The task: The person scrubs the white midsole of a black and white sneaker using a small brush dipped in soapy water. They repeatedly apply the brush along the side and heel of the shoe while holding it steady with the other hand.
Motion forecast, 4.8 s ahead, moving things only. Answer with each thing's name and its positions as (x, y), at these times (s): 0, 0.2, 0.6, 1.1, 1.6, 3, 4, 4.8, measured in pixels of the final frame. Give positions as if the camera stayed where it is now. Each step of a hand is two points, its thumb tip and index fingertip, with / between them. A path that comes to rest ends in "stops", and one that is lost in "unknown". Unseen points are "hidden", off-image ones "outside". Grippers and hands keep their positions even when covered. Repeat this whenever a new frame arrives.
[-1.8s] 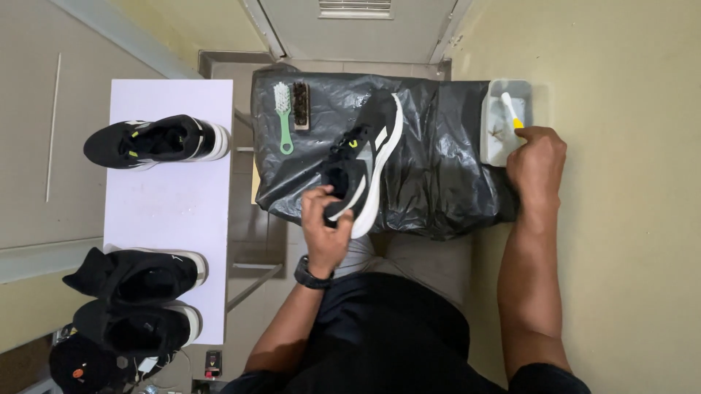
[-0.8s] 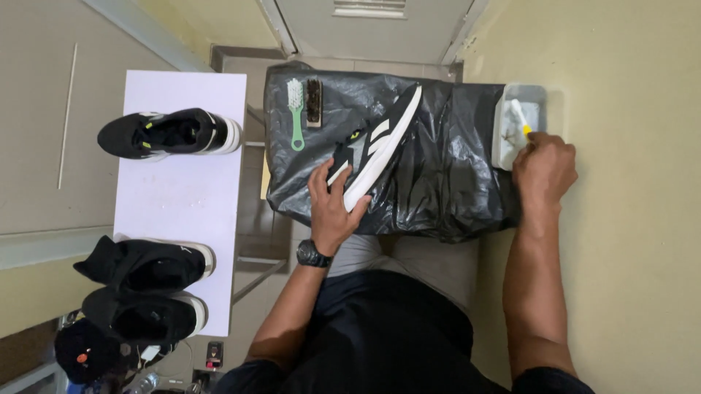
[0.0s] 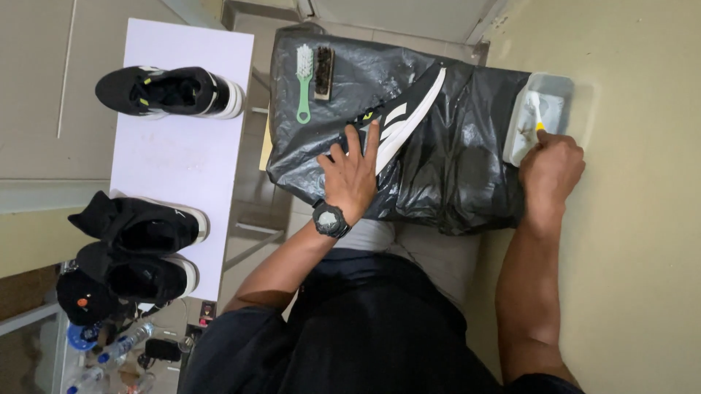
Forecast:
black sneaker with white midsole: (389, 126) (393, 126) (393, 125) (370, 125) (366, 123) (395, 133) stops
white and yellow toothbrush: (539, 121) (541, 122) (533, 130) (406, 150) (392, 176) (402, 189) (454, 126) (399, 189)
left hand: (361, 159)/(373, 122) (363, 157)/(377, 123) (367, 154)/(376, 124) (353, 150)/(352, 121) (349, 149)/(345, 121) (374, 159)/(371, 135) (368, 162)/(368, 136) (383, 182)/(359, 140)
right hand: (544, 149)/(540, 132) (547, 149)/(543, 131) (529, 166)/(541, 140) (410, 169)/(410, 151) (396, 189)/(396, 180) (411, 205)/(406, 197) (459, 152)/(458, 140) (412, 208)/(405, 196)

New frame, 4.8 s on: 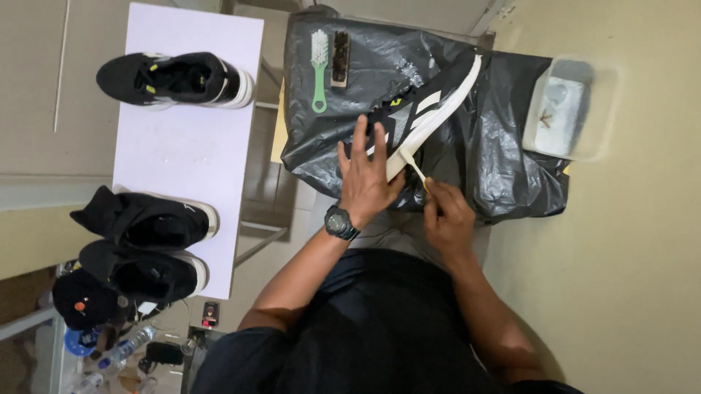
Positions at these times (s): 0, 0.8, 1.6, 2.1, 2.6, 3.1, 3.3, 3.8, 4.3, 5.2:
black sneaker with white midsole: (416, 116) (409, 117) (420, 125) (435, 119) (441, 119) (436, 123) (434, 123) (425, 126) (420, 127) (415, 127)
white and yellow toothbrush: (419, 175) (435, 140) (435, 166) (455, 163) (428, 192) (472, 141) (469, 140) (426, 182) (481, 119) (461, 140)
left hand: (402, 169)/(380, 123) (387, 180)/(371, 133) (391, 188)/(363, 141) (413, 183)/(381, 130) (416, 181)/(397, 130) (410, 186)/(409, 149) (408, 187)/(407, 151) (395, 186)/(395, 146) (386, 188)/(386, 150) (378, 185)/(373, 155)
right hand: (434, 194)/(426, 182) (445, 167)/(439, 151) (451, 193)/(442, 178) (466, 186)/(460, 176) (452, 212)/(441, 203) (484, 167)/(478, 153) (478, 166)/(472, 150) (441, 202)/(432, 193) (494, 147)/(487, 134) (469, 170)/(464, 156)

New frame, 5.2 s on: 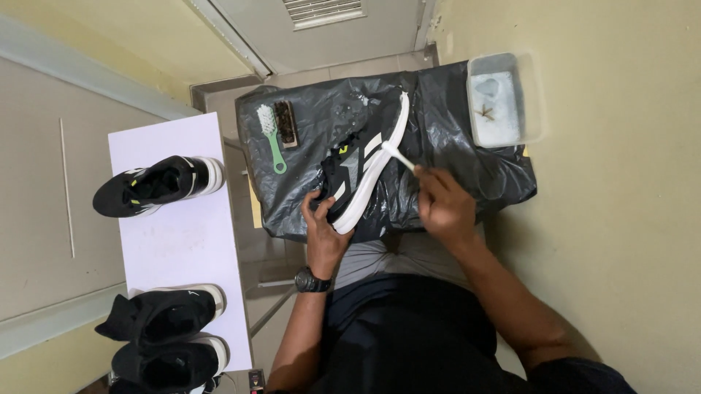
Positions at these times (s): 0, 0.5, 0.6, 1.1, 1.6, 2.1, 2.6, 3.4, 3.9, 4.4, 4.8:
white and yellow toothbrush: (406, 162) (421, 103) (421, 99) (404, 160) (421, 127) (504, 90) (474, 102) (389, 178) (427, 119) (408, 155) (404, 169)
left hand: (350, 223)/(332, 200) (351, 222)/(334, 202) (351, 221)/(334, 202) (353, 217)/(335, 201) (352, 219)/(334, 202) (363, 229)/(338, 203) (361, 229)/(339, 203) (365, 233)/(346, 205) stops
right hand: (423, 186)/(414, 175) (435, 124)/(427, 113) (435, 121)/(427, 108) (422, 188)/(413, 169) (440, 152)/(429, 136) (515, 107)/(509, 97) (486, 128)/(483, 110) (412, 199)/(399, 187) (443, 138)/(437, 131) (428, 179)/(415, 162) (422, 191)/(414, 178)

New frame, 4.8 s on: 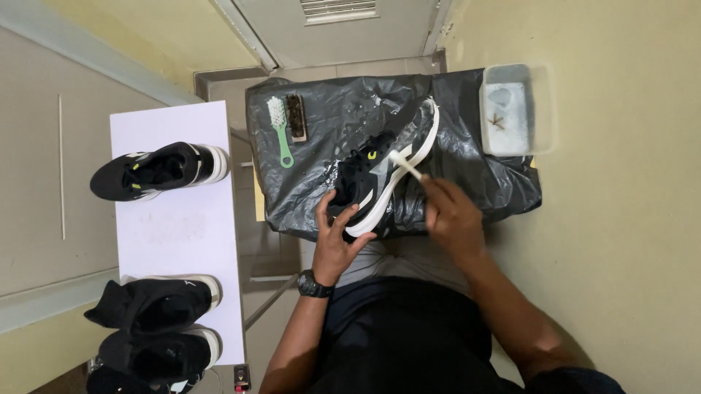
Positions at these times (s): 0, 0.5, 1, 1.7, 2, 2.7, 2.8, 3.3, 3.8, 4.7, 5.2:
white and yellow toothbrush: (414, 172) (423, 164) (394, 193) (389, 176) (399, 164) (406, 175) (415, 165) (514, 105) (510, 102) (388, 177) (388, 196)
right hand: (431, 194)/(423, 181) (437, 193)/(429, 175) (413, 211)/(405, 204) (409, 196)/(400, 185) (420, 187)/(410, 171) (424, 198)/(415, 186) (435, 190)/(426, 174) (525, 127)/(520, 115) (518, 130)/(518, 111) (406, 197)/(397, 185) (408, 214)/(398, 202)

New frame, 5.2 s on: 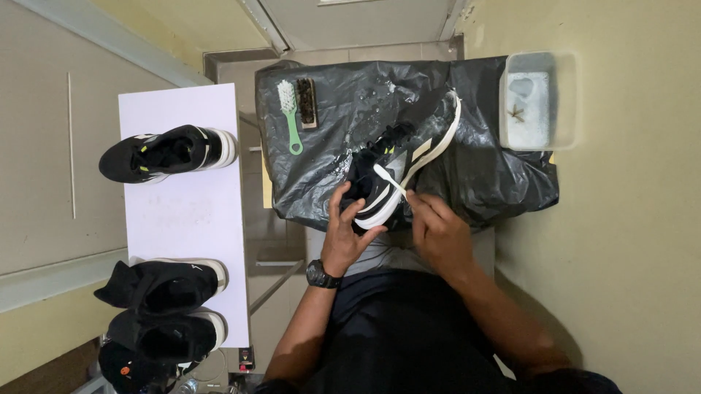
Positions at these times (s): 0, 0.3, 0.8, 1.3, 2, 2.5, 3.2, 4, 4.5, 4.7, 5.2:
white and yellow toothbrush: (398, 187) (392, 207) (400, 175) (382, 217) (415, 164) (413, 170) (447, 137) (475, 104) (448, 146) (464, 125) (468, 121)
left hand: (384, 226)/(362, 198) (385, 227)/(350, 188) (384, 227)/(349, 190) (382, 225)/(343, 186) (382, 225)/(343, 187) (383, 225)/(346, 188) (384, 225)/(352, 195) (383, 225)/(349, 195) (382, 225)/(348, 192) (382, 225)/(348, 193) (382, 224)/(342, 188)
right hand: (417, 206)/(407, 194) (415, 224)/(404, 213) (422, 195)/(411, 184) (403, 233)/(392, 224) (432, 188)/(423, 174) (434, 195)/(423, 182) (463, 166)/(455, 149) (493, 125)/(483, 115) (469, 171)/(457, 155) (481, 152)/(471, 139) (481, 149)/(474, 139)

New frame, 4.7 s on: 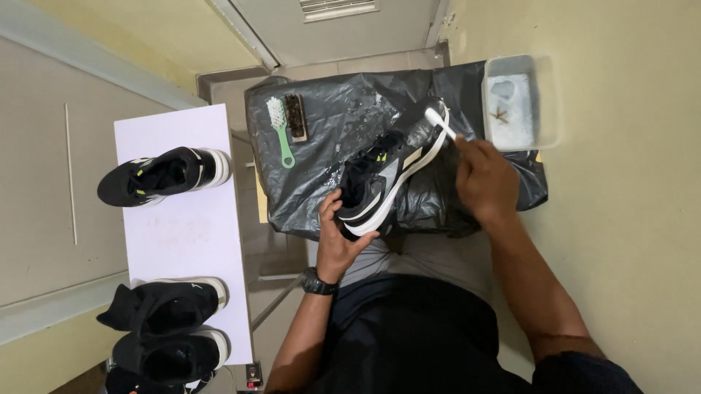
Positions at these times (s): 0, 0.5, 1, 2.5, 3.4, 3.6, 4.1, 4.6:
black sneaker with white midsole: (392, 166) (386, 163) (385, 161) (378, 159) (365, 156) stops
white and yellow toothbrush: (448, 130) (452, 126) (410, 179) (403, 181) (409, 154) (409, 148) (382, 202) (418, 122)
left hand: (376, 232)/(340, 203) (375, 232)/(333, 198) (371, 228)/(336, 197) (369, 225)/(325, 188) (360, 225)/(314, 183) (360, 221)/(313, 184) (357, 219)/(312, 182) (356, 223)/(318, 182)
right hand: (466, 156)/(456, 144) (466, 153)/(459, 143) (427, 199)/(416, 189) (418, 205)/(410, 193) (430, 176)/(419, 159) (431, 170)/(419, 152) (402, 215)/(391, 209) (437, 146)/(428, 130)

